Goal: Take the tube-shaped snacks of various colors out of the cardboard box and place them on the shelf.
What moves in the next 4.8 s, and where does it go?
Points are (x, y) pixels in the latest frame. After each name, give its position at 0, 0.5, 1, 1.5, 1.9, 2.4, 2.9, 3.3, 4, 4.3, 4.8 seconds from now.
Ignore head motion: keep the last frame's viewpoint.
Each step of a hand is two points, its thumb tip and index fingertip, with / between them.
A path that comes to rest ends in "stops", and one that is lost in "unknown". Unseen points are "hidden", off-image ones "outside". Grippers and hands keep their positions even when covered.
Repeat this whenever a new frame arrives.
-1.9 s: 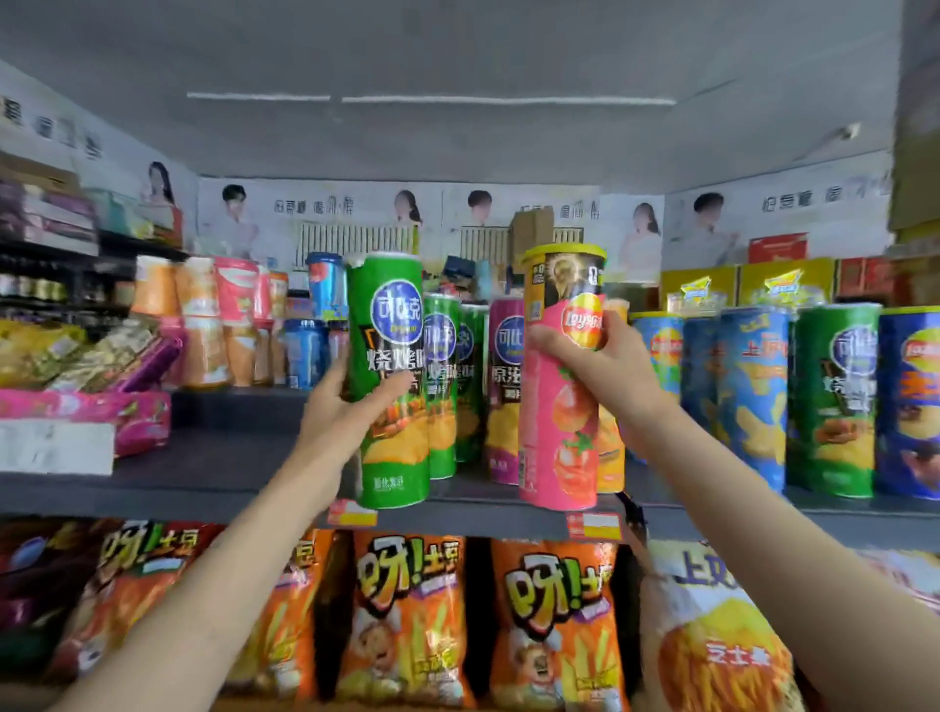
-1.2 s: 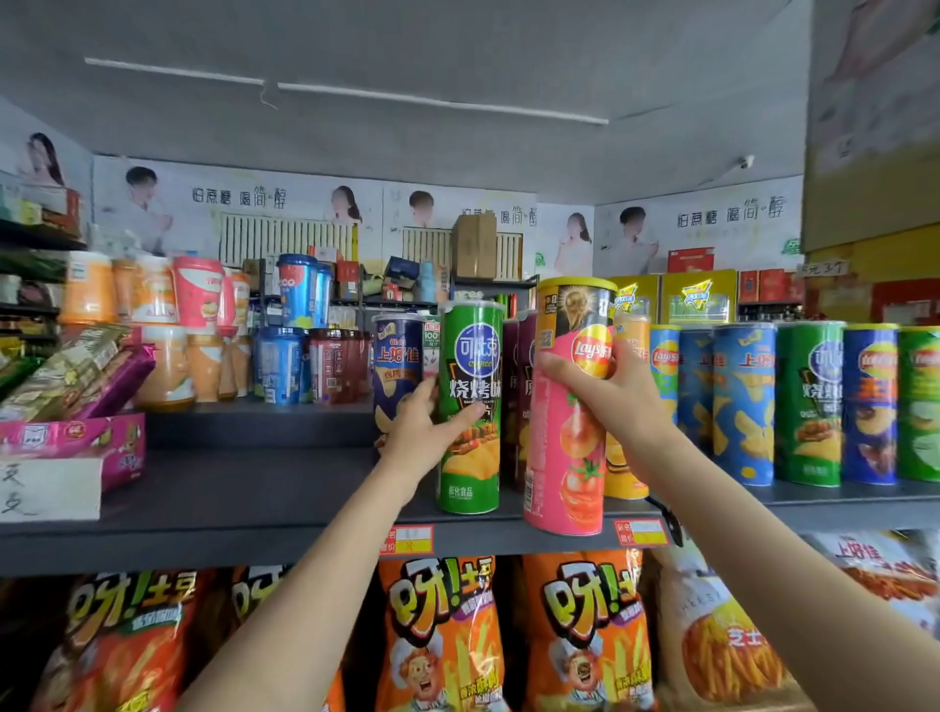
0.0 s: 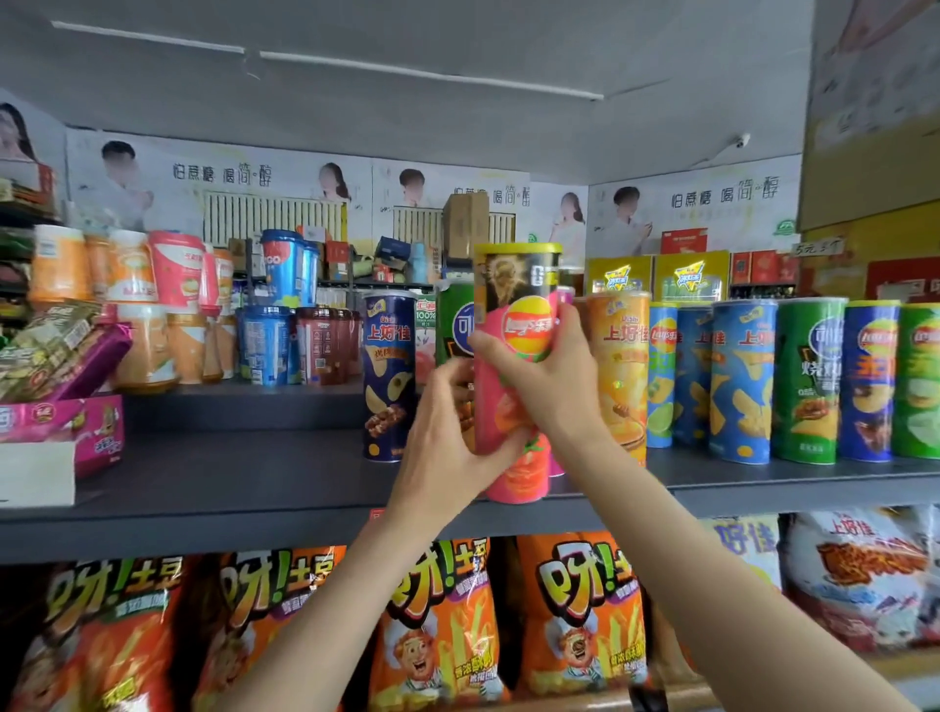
pink Lay's tube with yellow lid: (515, 373) (324, 377) (333, 374) (357, 382) stops
pink Lay's tube with yellow lid: hidden hidden hidden hidden outside outside outside outside outside (862, 622) (563, 419)
left hand: (537, 431)/(480, 357) (338, 406)/(300, 368) (334, 388)/(293, 358) (745, 528)/(747, 496) outside outside outside outside outside (802, 640)/(774, 612) (583, 458)/(525, 394)
right hand: (472, 332)/(524, 309) (404, 364)/(412, 330) (471, 367)/(465, 341) (810, 465)/(796, 442) outside outside outside outside outside (800, 525)/(762, 486) (514, 487)/(532, 420)

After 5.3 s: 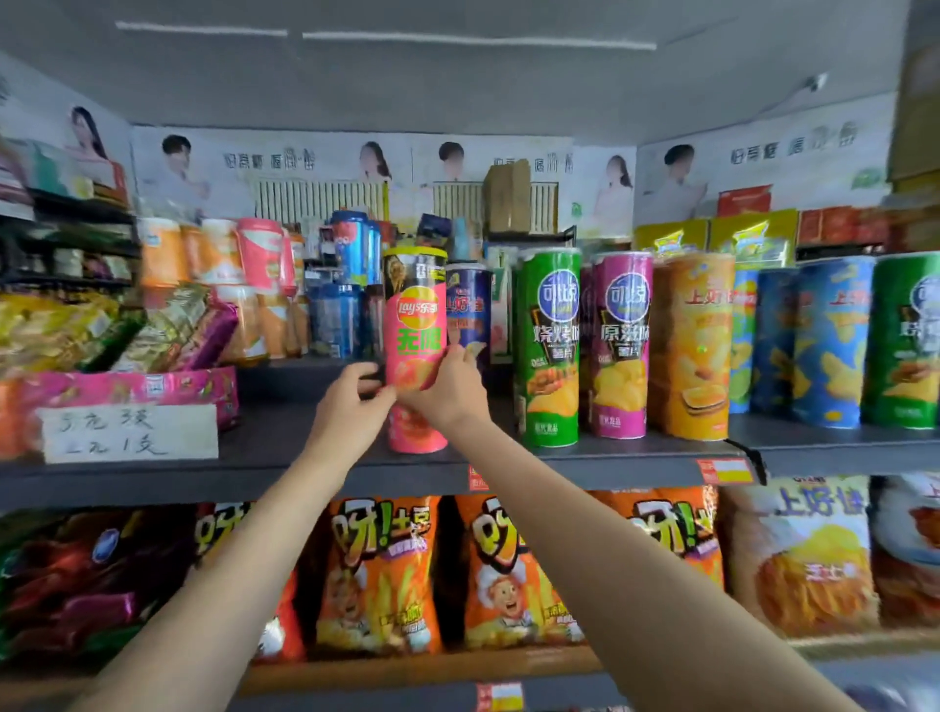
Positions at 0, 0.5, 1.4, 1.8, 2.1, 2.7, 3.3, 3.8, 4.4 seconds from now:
left hand: (398, 380)/(381, 362) (562, 511)/(564, 482) outside outside outside outside outside outside outside
right hand: (385, 390)/(444, 355) (649, 459)/(650, 405) outside outside outside outside outside outside outside

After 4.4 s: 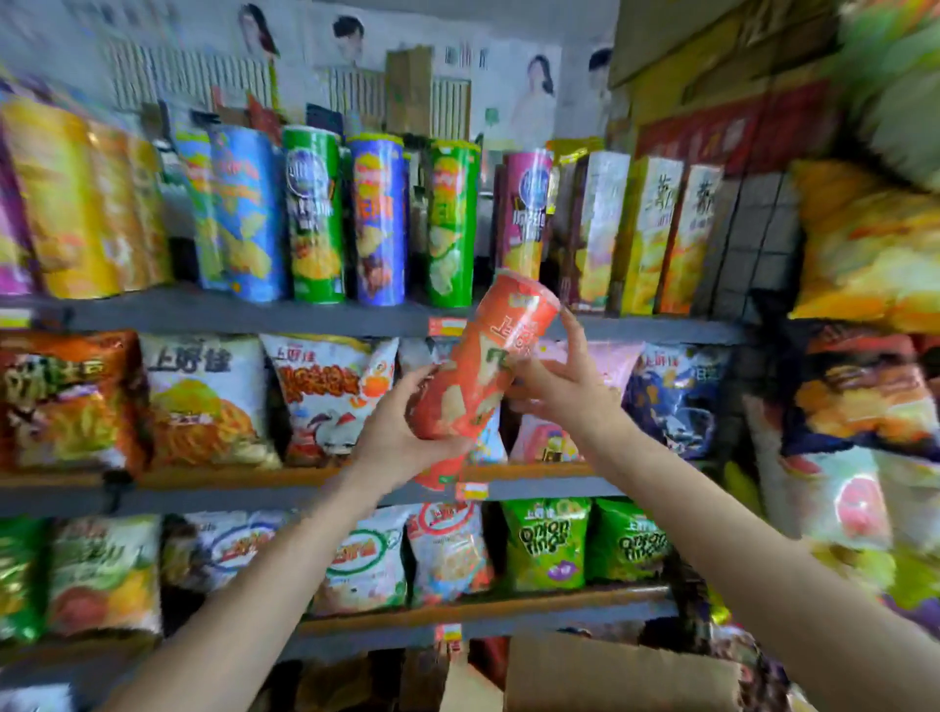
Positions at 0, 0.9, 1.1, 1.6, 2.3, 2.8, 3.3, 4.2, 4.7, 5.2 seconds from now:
red Oishi tomato chip tube: (479, 374) (426, 149) (348, 124) outside outside outside outside stops
left hand: (484, 446)/(446, 367) (295, 280)/(283, 249) (196, 281)/(176, 250) outside outside outside outside outside/(416, 702) outside outside
right hand: (508, 361)/(543, 307) (391, 200)/(444, 160) (314, 172)/(364, 134) outside outside outside outside outside outside outside

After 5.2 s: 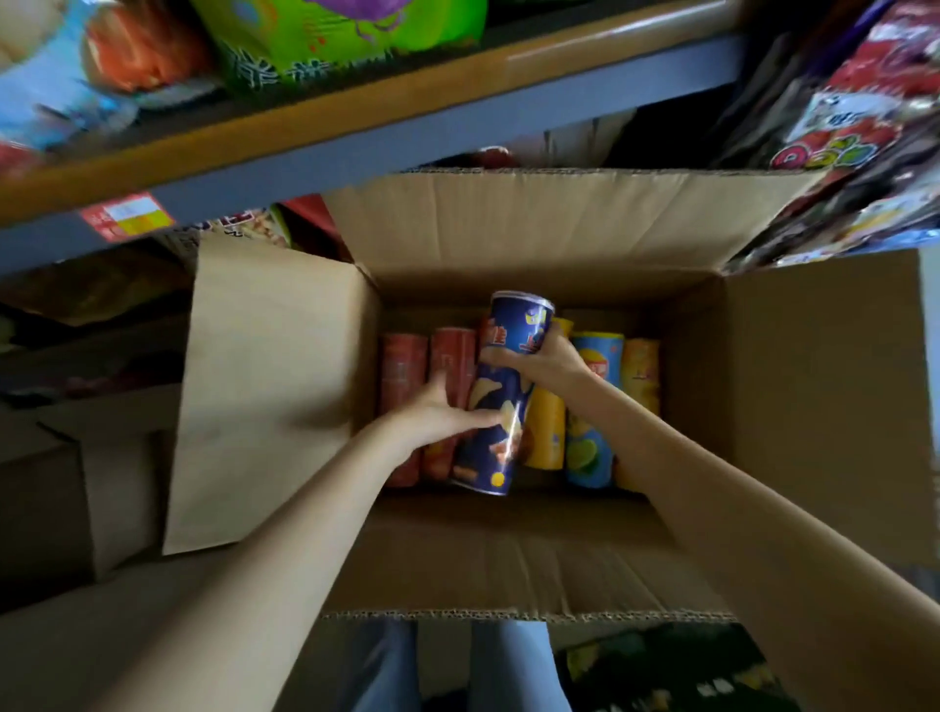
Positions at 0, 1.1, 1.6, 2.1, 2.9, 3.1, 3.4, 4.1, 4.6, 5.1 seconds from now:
dark blue Oishi chip tube: (501, 392) (203, 422) hidden hidden hidden hidden hidden hidden hidden hidden
light blue Lay's lime tube: (592, 411) (399, 422) hidden hidden hidden hidden hidden hidden hidden hidden
left hand: (501, 415)/(468, 369) (266, 526)/(200, 406) unknown
right hand: (483, 357)/(505, 347) (318, 358)/(398, 159) unknown

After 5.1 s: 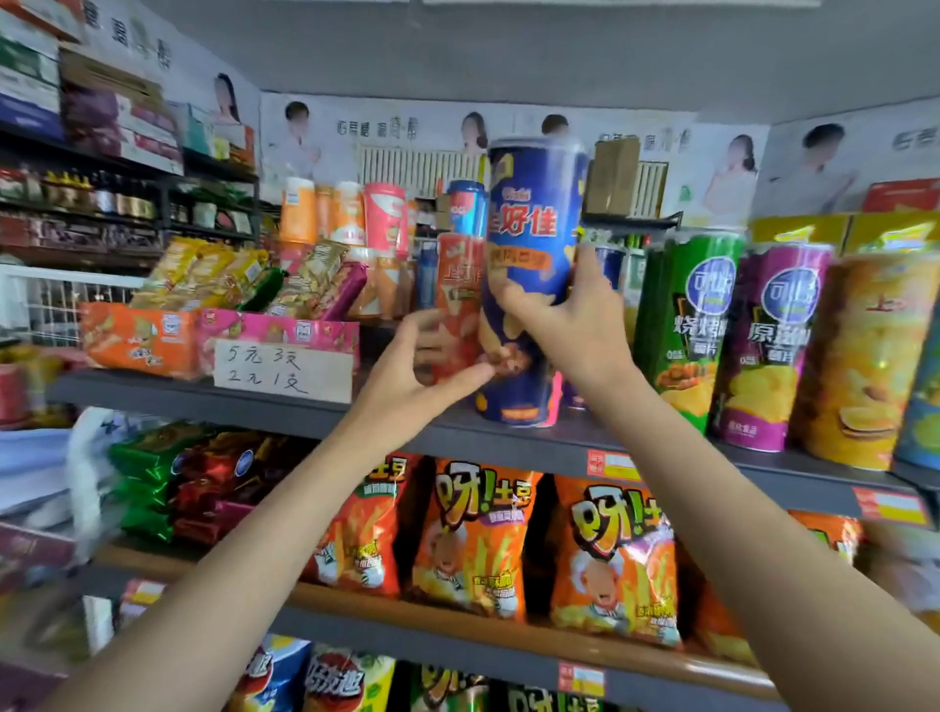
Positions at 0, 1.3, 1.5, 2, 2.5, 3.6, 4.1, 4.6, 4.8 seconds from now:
dark blue Oishi chip tube: (526, 282) (677, 380) stops
left hand: (499, 371)/(459, 314) outside outside outside outside outside outside outside outside
right hand: (487, 279)/(536, 269) outside outside unknown

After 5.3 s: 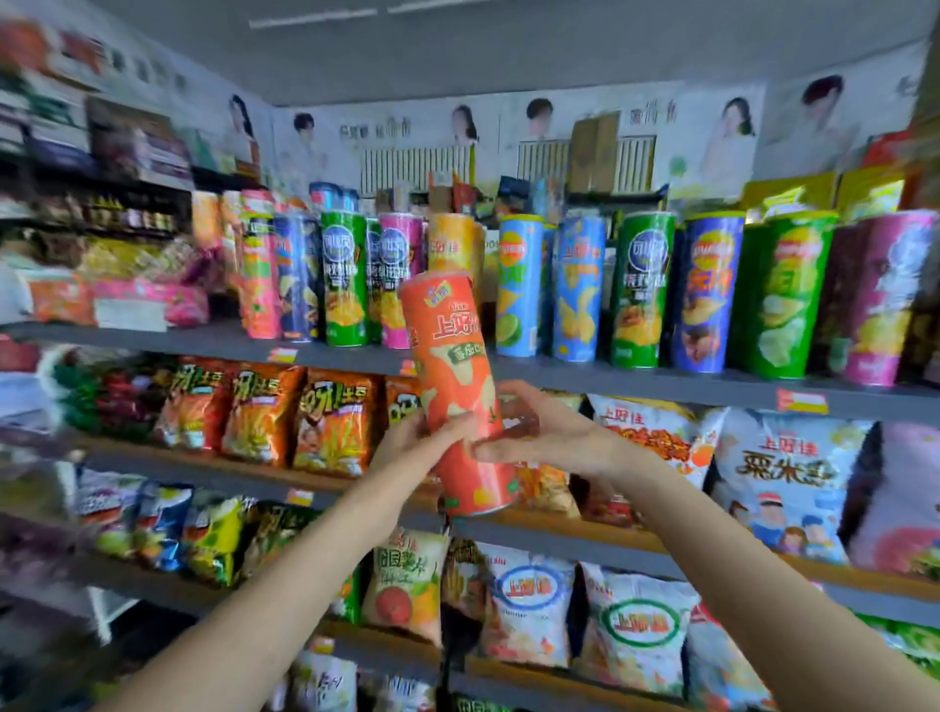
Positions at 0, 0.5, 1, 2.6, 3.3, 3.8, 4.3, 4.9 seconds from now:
red Oishi tomato chip tube: (458, 392) (477, 305) (184, 243) hidden hidden hidden hidden hidden
coral pink Oishi chip tube: outside outside outside outside outside outside outside (665, 599)
left hand: (477, 417)/(476, 409) (480, 345)/(460, 300) (224, 285)/(184, 247) outside outside outside outside (676, 625)/(631, 577)
right hand: (479, 455)/(476, 404) (454, 367)/(489, 308) (220, 307)/(241, 242) outside outside outside outside (696, 555)/(663, 577)

